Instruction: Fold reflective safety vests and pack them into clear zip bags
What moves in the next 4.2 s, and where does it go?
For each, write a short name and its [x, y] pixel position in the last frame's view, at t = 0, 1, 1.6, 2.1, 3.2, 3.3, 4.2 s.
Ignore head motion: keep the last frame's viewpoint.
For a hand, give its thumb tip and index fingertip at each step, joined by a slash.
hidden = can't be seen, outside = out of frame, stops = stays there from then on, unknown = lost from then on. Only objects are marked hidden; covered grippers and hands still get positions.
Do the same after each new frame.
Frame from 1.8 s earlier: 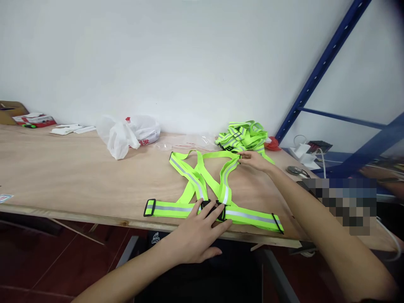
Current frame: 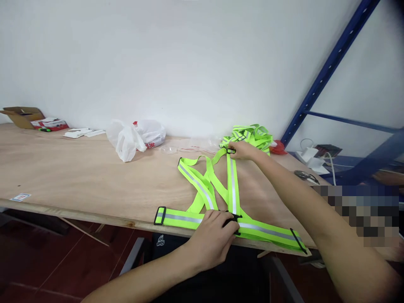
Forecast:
left hand: [232, 234]/[239, 229] [233, 234]/[236, 233] [236, 239]/[239, 236] [237, 239]/[238, 235] [230, 240]/[240, 234] [229, 240]/[240, 234] [229, 244]/[241, 237]
right hand: [232, 156]/[230, 152] [235, 144]/[233, 140] [232, 162]/[231, 161] [218, 158]/[220, 158] [215, 137]/[211, 137] [220, 137]/[218, 138] [213, 146]/[211, 144]

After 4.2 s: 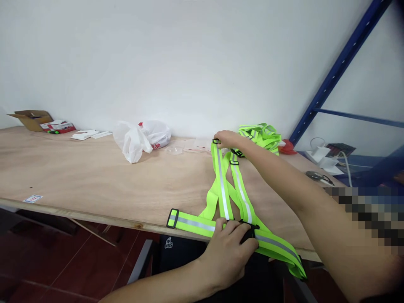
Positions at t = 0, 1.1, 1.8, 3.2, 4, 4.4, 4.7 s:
neon green reflective safety vest: [232, 206] [232, 205] [229, 199] [232, 197] [231, 196] [233, 197] [234, 197]
left hand: [242, 249]/[254, 242] [234, 239]/[238, 220] [221, 242]/[225, 210] [228, 222]/[228, 206] [183, 228]/[191, 214] [180, 225]/[188, 214] [184, 215]/[192, 207]
right hand: [220, 146]/[218, 145] [213, 156]/[214, 153] [217, 161]/[217, 157] [303, 214]/[303, 230] [251, 221]/[243, 209] [244, 227]/[237, 219] [244, 227]/[237, 220]

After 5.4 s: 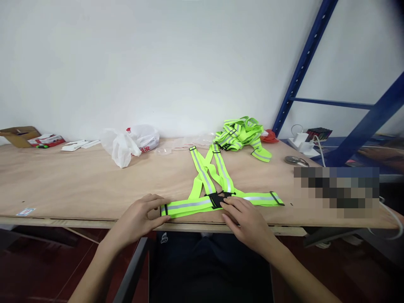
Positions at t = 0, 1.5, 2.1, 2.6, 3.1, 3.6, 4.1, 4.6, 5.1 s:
neon green reflective safety vest: [213, 188] [219, 179] [219, 183] [219, 184] [219, 184] [211, 178] [210, 177] stops
left hand: [169, 214]/[173, 202] [254, 205]/[249, 197] [239, 214]/[240, 205] [252, 225]/[243, 204] [248, 223]/[241, 210] [249, 225]/[238, 209] [252, 237]/[245, 223] [205, 205]/[206, 216] [208, 207]/[214, 200]
right hand: [225, 213]/[220, 207] [260, 212]/[253, 212] [277, 207]/[272, 205] [286, 200]/[280, 186] [256, 183]/[254, 165] [204, 197]/[199, 189] [201, 199]/[199, 192] [206, 199]/[206, 196] [212, 192]/[206, 192]

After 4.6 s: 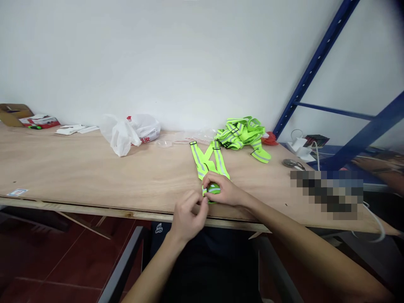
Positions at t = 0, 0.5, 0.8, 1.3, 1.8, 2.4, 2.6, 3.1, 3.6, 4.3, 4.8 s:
neon green reflective safety vest: [211, 171] [211, 170] [211, 170] [215, 176] [214, 175] [215, 185] [215, 187] [214, 182] [214, 181] [216, 181] [217, 188]
left hand: [206, 199]/[206, 209] [207, 201]/[213, 195] [214, 201]/[217, 199] [213, 201]/[216, 198] [211, 201]/[217, 200] [211, 219]/[215, 214] [209, 219]/[213, 216] [215, 197]/[214, 196] [211, 183]/[210, 184] [210, 188]/[213, 186] [221, 217]/[215, 187]
right hand: [206, 193]/[206, 191] [212, 187]/[207, 186] [215, 188]/[206, 183] [234, 188]/[229, 182] [230, 204]/[218, 193] [228, 222]/[217, 207] [229, 222]/[215, 209] [226, 198]/[219, 194] [220, 187]/[216, 177] [216, 203]/[215, 181] [220, 213]/[218, 189]

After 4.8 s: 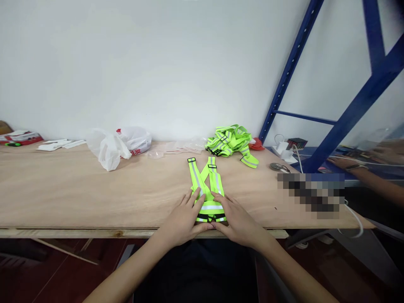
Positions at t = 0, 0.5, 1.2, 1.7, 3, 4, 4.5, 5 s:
neon green reflective safety vest: [208, 197] [209, 200] [208, 194] [208, 191] [208, 192] [205, 195] [203, 200] [205, 207]
left hand: [213, 226]/[206, 196] [208, 225]/[205, 204] [207, 205]/[200, 208] [206, 187]/[203, 197] [202, 190]/[208, 184] [199, 195]/[207, 194] [198, 210]/[201, 207] [199, 226]/[199, 219]
right hand: [212, 222]/[209, 198] [216, 224]/[212, 208] [214, 204]/[216, 208] [214, 190]/[216, 199] [210, 188]/[205, 183] [204, 204]/[203, 188] [207, 209]/[205, 199] [209, 230]/[206, 205]

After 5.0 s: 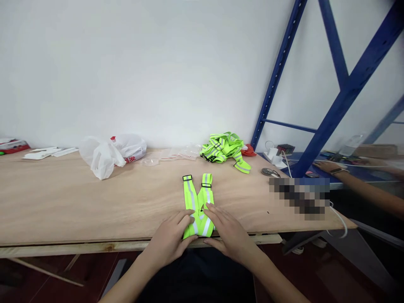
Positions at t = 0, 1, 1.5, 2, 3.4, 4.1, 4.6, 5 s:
left hand: [194, 235]/[194, 227] [199, 235]/[201, 225] [198, 212]/[202, 221] [199, 234]/[200, 220] [193, 237]/[198, 222] [199, 203]/[195, 201] [200, 202]/[202, 205] [199, 214]/[202, 209]
right hand: [205, 238]/[201, 212] [199, 236]/[198, 217] [201, 235]/[197, 216] [204, 231]/[198, 217] [208, 230]/[202, 220] [207, 201]/[207, 207] [206, 212]/[205, 194] [204, 235]/[201, 205]

